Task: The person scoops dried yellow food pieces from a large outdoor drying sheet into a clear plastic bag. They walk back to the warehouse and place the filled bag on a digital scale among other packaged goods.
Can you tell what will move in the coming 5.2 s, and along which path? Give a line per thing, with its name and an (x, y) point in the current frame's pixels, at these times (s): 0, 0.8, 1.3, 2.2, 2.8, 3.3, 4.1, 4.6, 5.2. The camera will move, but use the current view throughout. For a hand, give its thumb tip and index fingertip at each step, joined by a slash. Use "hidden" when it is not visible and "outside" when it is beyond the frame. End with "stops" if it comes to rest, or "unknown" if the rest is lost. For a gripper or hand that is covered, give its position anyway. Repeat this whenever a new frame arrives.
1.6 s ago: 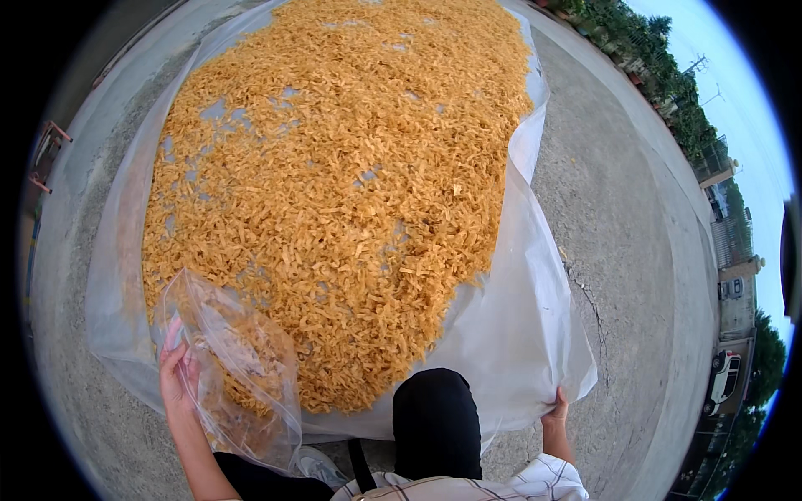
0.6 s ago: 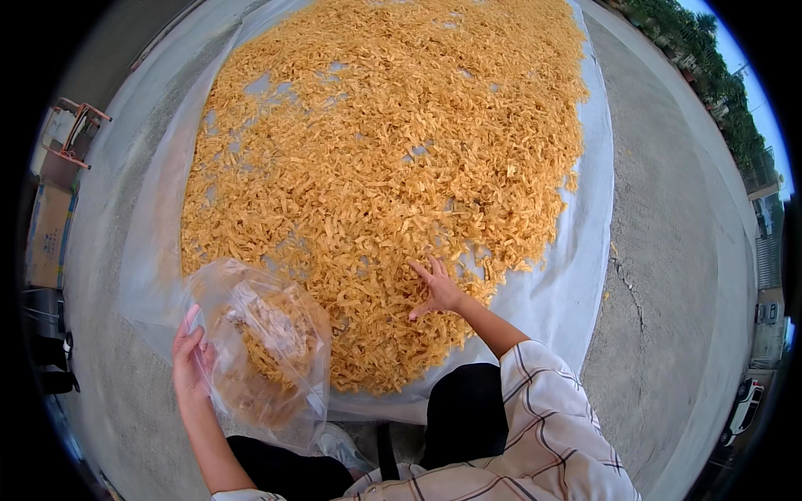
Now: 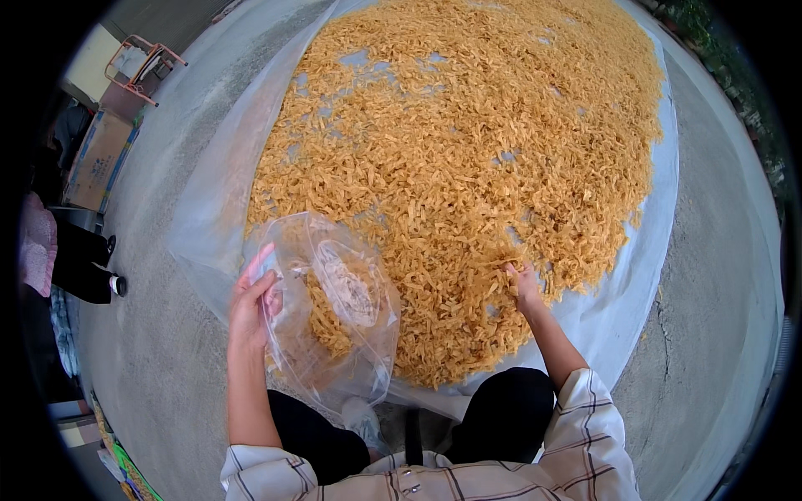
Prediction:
bunch of dried yellow food pieces: hidden hidden hidden (452, 247) (293, 315) hidden hidden hidden hidden
left hand: (273, 272)/(273, 248) (265, 271)/(271, 252) (266, 277)/(269, 258) (260, 289)/(261, 270) (253, 278)/(252, 260) (231, 278)/(233, 263) (432, 334)/(408, 297) (415, 329)/(399, 271) (424, 333)/(403, 279)
right hand: (502, 265)/(503, 255) (362, 258)/(358, 223) (439, 356)/(411, 307) (461, 255)/(457, 225) (306, 322)/(301, 278) (400, 281)/(381, 266) (474, 318)/(478, 278) (601, 238)/(618, 251) (474, 260)/(488, 225)

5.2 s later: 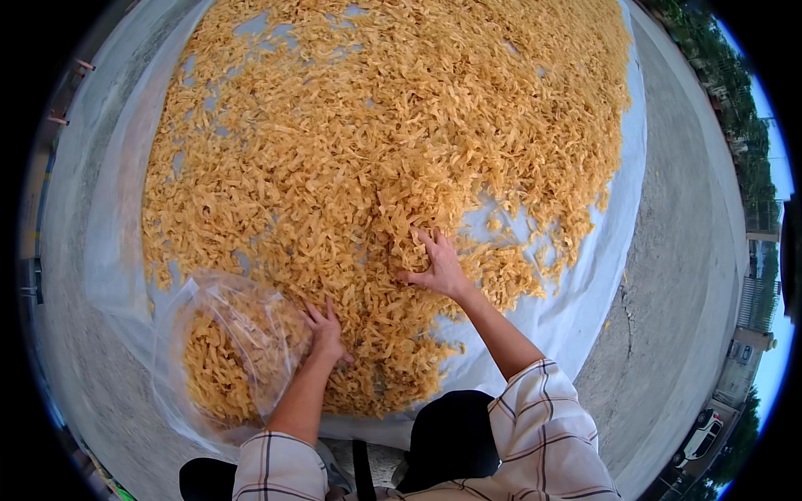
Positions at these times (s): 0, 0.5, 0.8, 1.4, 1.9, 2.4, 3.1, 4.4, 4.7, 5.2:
bunch of dried yellow food pieces: hidden hidden hidden hidden hidden hidden hidden (391, 317) (404, 326) (393, 298)
left hand: (357, 359)/(323, 297) (342, 354)/(326, 302) (344, 348)/(335, 300) (365, 346)/(360, 321) (373, 324)/(371, 322) (367, 348)/(369, 340) (365, 343)/(364, 329) (353, 337)/(347, 318) (359, 322)/(319, 291) (401, 331)/(389, 303)
right hand: (403, 277)/(418, 227) (489, 151)/(516, 158) (365, 197)/(387, 150) (370, 288)/(358, 247) (253, 195)/(255, 135) (242, 241)/(233, 223) (366, 312)/(331, 287) (438, 352)/(433, 310) (457, 328)/(499, 281) (388, 347)/(394, 300)

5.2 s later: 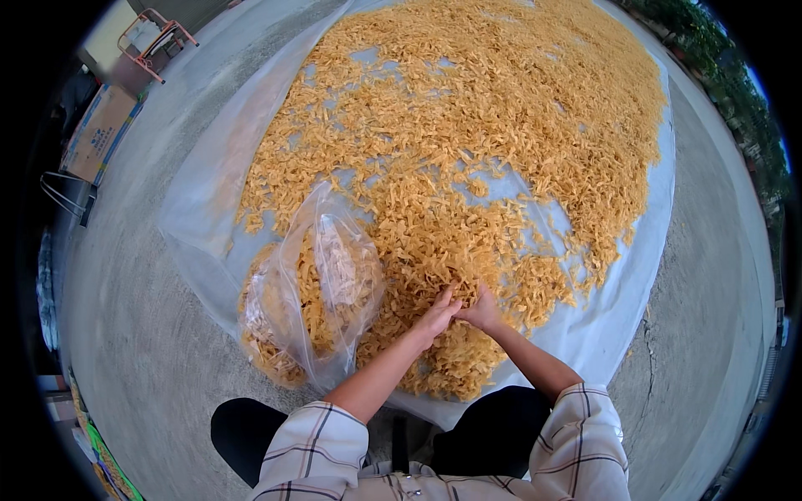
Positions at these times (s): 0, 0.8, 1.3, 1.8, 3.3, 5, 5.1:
clear plastic bag: (311, 291) (309, 293) (327, 304) (322, 311) stops
bunch of dried yellow food pieces: (459, 273) (477, 272) (300, 298) hidden hidden hidden hidden
left hand: (460, 300)/(452, 282) (360, 338)/(369, 300) (244, 251)/(259, 250) (227, 253)/(242, 251) (247, 251)/(265, 252) (239, 250)/(255, 249) (238, 250)/(255, 250)
right hand: (448, 311)/(459, 277) (488, 289)/(502, 253) (290, 298)/(292, 280) (386, 252)/(383, 249) (348, 322)/(335, 263) (467, 295)/(473, 268) (465, 296)/(472, 269)

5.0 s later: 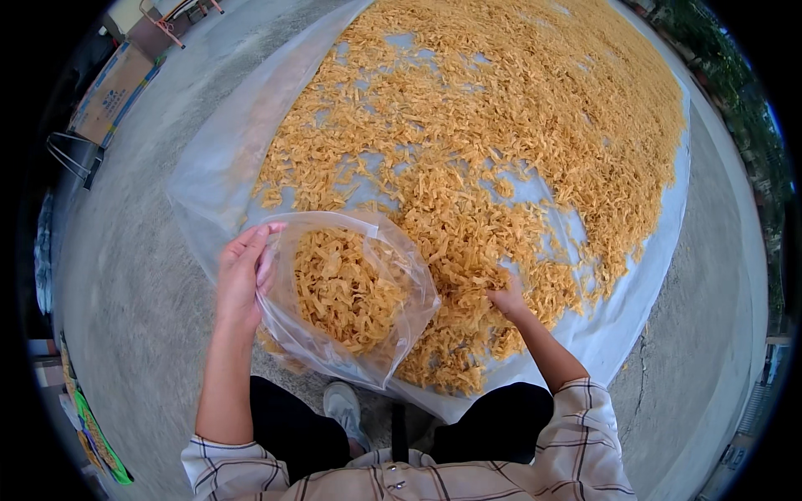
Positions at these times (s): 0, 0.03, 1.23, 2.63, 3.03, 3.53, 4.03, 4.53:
left hand: (271, 224)/(289, 225) (271, 225)/(289, 226) (241, 224)/(258, 224) (273, 226)/(292, 227) (257, 229)/(278, 226) (252, 226)/(271, 225) (254, 224)/(274, 222) (260, 225)/(279, 225)
right hand: (486, 293)/(495, 266) (486, 293)/(495, 268) (425, 245)/(435, 198) (406, 322)/(389, 268) (303, 325)/(291, 289) (479, 239)/(503, 199) (456, 363)/(436, 323) (460, 297)/(455, 271)

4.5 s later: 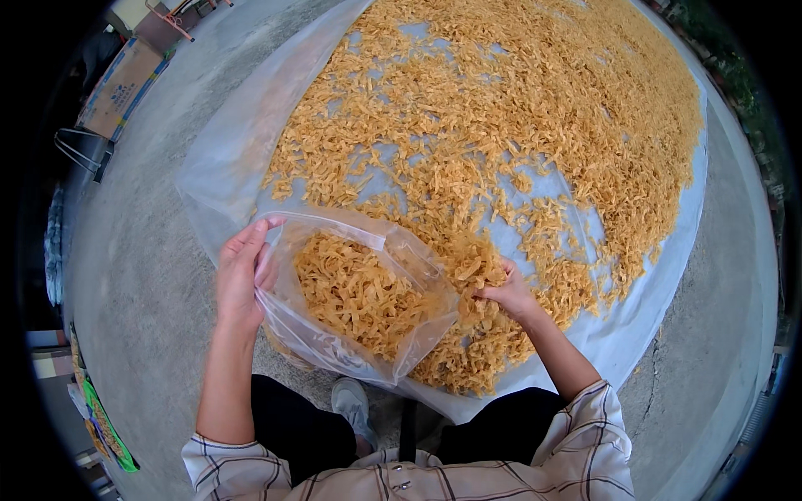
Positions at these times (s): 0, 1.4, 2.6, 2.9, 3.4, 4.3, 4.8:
clear plastic bag: (355, 296) (309, 272) (316, 271) (324, 268) (331, 263) (336, 277) (334, 273)
bunch of dried yellow food pieces: hidden hidden hidden (494, 264) (425, 235) hidden hidden
left hand: (261, 222)/(281, 222) (179, 227)/(191, 222) (185, 221)/(197, 214) (192, 221)/(205, 214) (217, 219)/(233, 213) (208, 219)/(225, 210) (211, 214)/(227, 209)
right hand: (471, 295)/(466, 268) (443, 382)/(411, 354) (479, 317)/(501, 265) (490, 291)/(493, 245) (426, 261)/(411, 221) (507, 325)/(532, 280) (470, 390)/(447, 375)

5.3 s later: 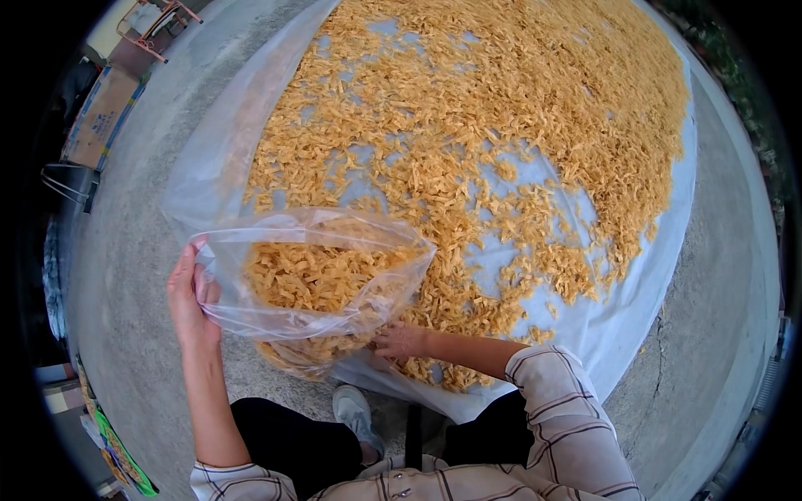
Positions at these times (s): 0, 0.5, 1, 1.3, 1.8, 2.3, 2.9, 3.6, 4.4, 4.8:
bunch of dried yellow food pieces: hidden hidden hidden hidden (554, 265) (498, 247) hidden hidden hidden hidden
left hand: (187, 249)/(203, 241) (190, 239)/(206, 233) (193, 234)/(210, 228) (194, 235)/(209, 230) (191, 240)/(207, 234) (209, 243)/(230, 236) (201, 249)/(222, 241) (193, 248)/(212, 241) (196, 241)/(214, 235) (200, 239)/(217, 233)
right hand: (403, 355)/(379, 349) (455, 240)/(458, 188) (476, 356)/(466, 311) (481, 329)/(475, 306) (554, 278)/(586, 255) (492, 260)/(500, 242) (338, 282)/(317, 252) (438, 295)/(445, 247) (500, 350)/(504, 319) (514, 334)/(518, 305)

